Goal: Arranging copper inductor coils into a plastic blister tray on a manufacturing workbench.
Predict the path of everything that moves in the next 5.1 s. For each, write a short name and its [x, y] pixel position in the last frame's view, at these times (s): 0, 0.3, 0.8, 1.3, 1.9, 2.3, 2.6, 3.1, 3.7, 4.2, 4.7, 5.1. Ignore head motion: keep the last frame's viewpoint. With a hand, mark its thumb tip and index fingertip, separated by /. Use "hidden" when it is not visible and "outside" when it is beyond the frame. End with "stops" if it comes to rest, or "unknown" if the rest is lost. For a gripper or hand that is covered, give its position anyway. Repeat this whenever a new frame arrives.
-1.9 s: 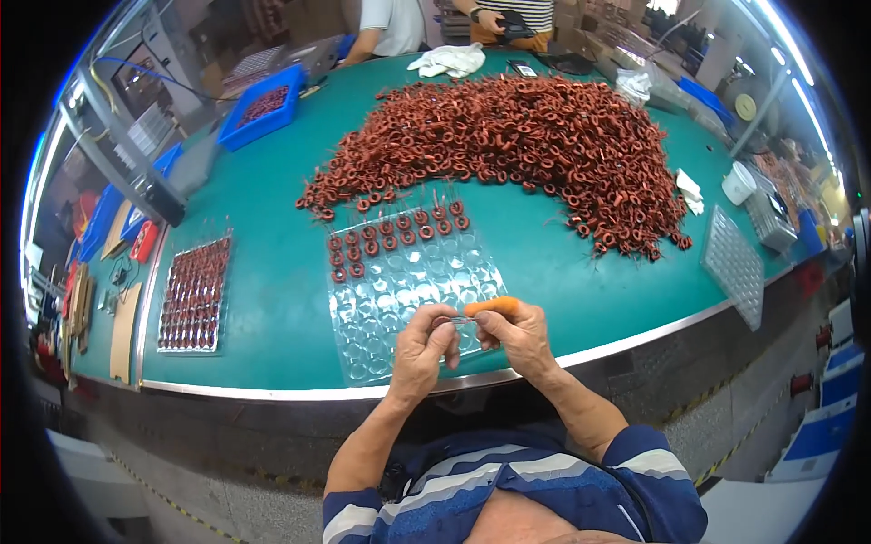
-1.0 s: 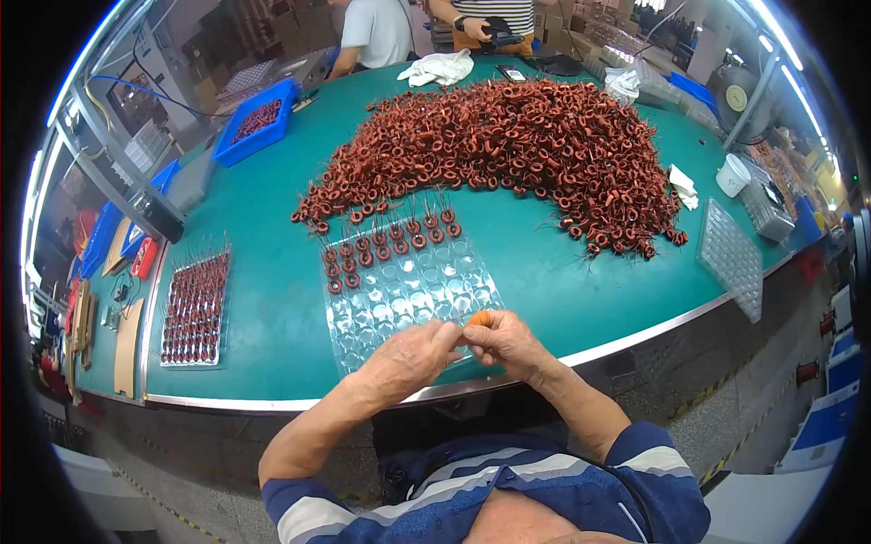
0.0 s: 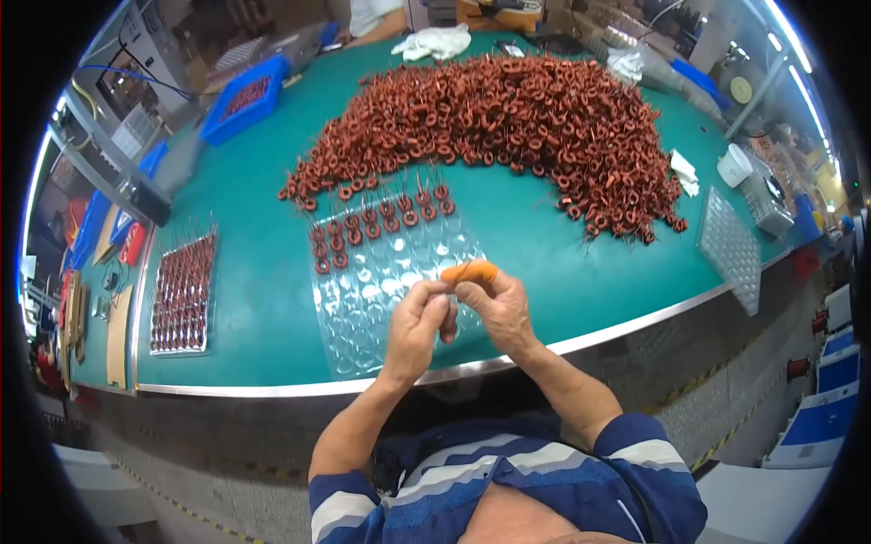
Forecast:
copper inductor coil: [444, 298] [419, 288] [307, 263] [359, 237] [359, 248] stops
copper inductor coil: hidden hidden hidden hidden hidden [567, 208] [583, 190] [480, 242] [452, 255] [424, 261] [436, 249] [441, 248]
left hand: [440, 296]/[452, 290] [425, 296]/[427, 279] [317, 254]/[318, 250] [362, 232]/[358, 230] [327, 252]/[325, 241] [315, 288]/[318, 283] [322, 294]/[324, 287] [465, 254]/[464, 229] [453, 244]/[460, 239] [440, 257]/[439, 253] [442, 244]/[449, 241] [451, 250]/[457, 236]
right hand: [457, 285]/[449, 275] [456, 277]/[451, 265] [495, 284]/[491, 271] [491, 283]/[485, 273] [566, 234]/[574, 215] [569, 220]/[567, 213] [588, 182]/[586, 180] [503, 225]/[494, 214] [463, 254]/[474, 248] [459, 237]/[454, 238] [467, 242]/[472, 235] [475, 246]/[459, 247]

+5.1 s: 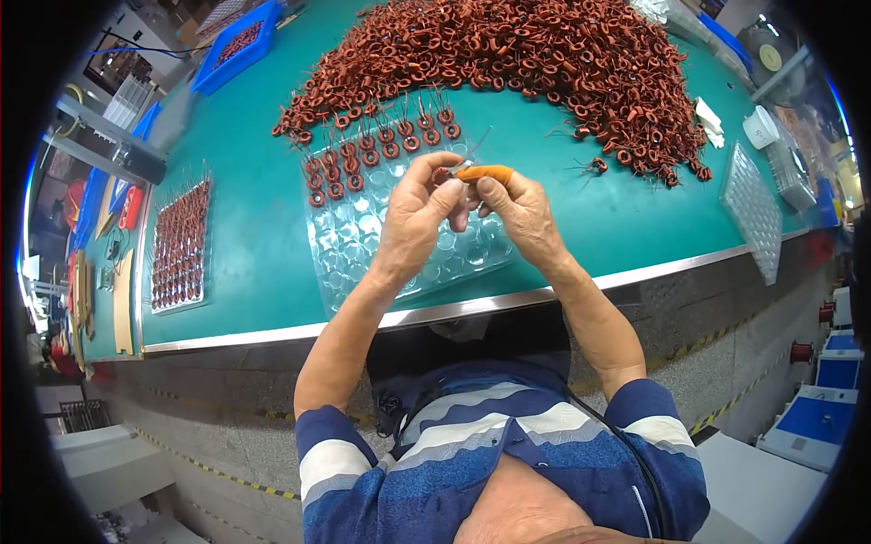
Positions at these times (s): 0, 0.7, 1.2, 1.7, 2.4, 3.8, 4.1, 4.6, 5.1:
copper inductor coil: [445, 178] [453, 214] [447, 217] [474, 219] [465, 221] [450, 235] [430, 239] [433, 244] [461, 261]
left hand: [456, 180]/[463, 166] [441, 186]/[464, 218] [437, 195]/[454, 226] [480, 223]/[488, 220] [473, 220]/[475, 212] [456, 255]/[443, 234] [425, 241]/[434, 224] [428, 238]/[433, 235] [461, 271]/[464, 272]
right hand: [484, 177]/[466, 178] [478, 192]/[478, 188] [478, 202]/[467, 201] [505, 212]/[504, 205] [503, 197]/[483, 199] [467, 230]/[469, 246] [463, 225]/[461, 232] [473, 228]/[442, 219] [476, 243]/[470, 243]

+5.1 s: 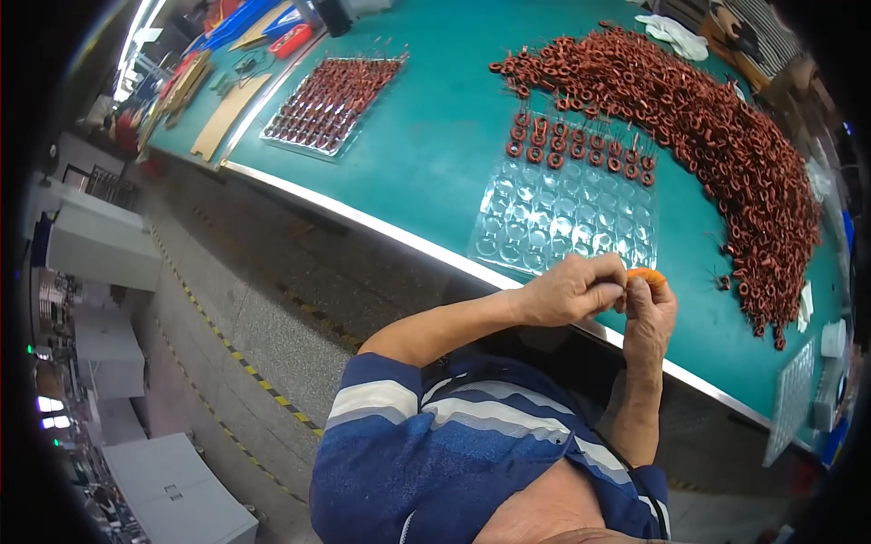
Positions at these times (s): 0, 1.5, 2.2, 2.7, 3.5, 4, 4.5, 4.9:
copper inductor coil: [616, 283] [592, 266] [584, 270] [579, 311] [575, 394] [572, 395] [576, 365] [672, 343]
left hand: [618, 291]/[618, 293] [596, 263]/[596, 268] [591, 264]/[593, 267] [586, 312]/[589, 311] [580, 406]/[584, 394] [579, 402]/[583, 392] [586, 371]/[590, 360] [671, 346]/[678, 341]
right hand: [633, 278]/[626, 274] [636, 274]/[633, 260] [616, 278]/[650, 251] [614, 299]/[627, 276] [621, 391]/[619, 337] [632, 396]/[628, 380] [645, 389]/[637, 387] [651, 416]/[647, 418]

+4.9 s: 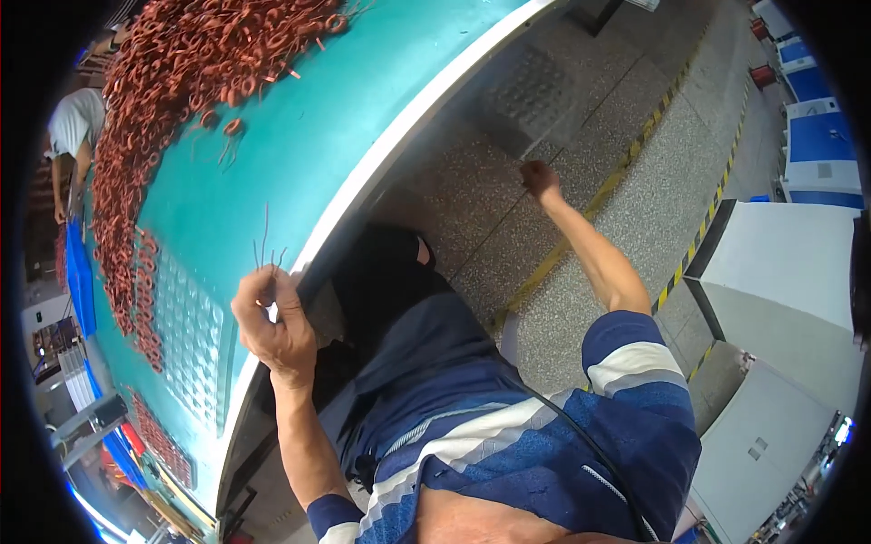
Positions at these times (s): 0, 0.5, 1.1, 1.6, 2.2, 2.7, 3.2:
copper inductor coil: [268, 288] [297, 240] [277, 438] [276, 488] [318, 477] [316, 470] [329, 395]
white and yellow bag: [244, 309] [244, 309] [244, 309] [244, 309] [248, 314] [238, 307] [285, 417]
left hand: [279, 282]/[268, 275] [309, 238]/[294, 223] [285, 437]/[279, 441] [266, 489]/[269, 483] [309, 472]/[311, 471] [306, 465]/[309, 462] [317, 397]/[318, 389]
right hand: [520, 165]/[523, 168] [520, 197]/[524, 191] [403, 242]/[396, 231] [331, 233]/[329, 227] [265, 286]/[239, 272] [244, 271]/[235, 264] [283, 381]/[282, 376]

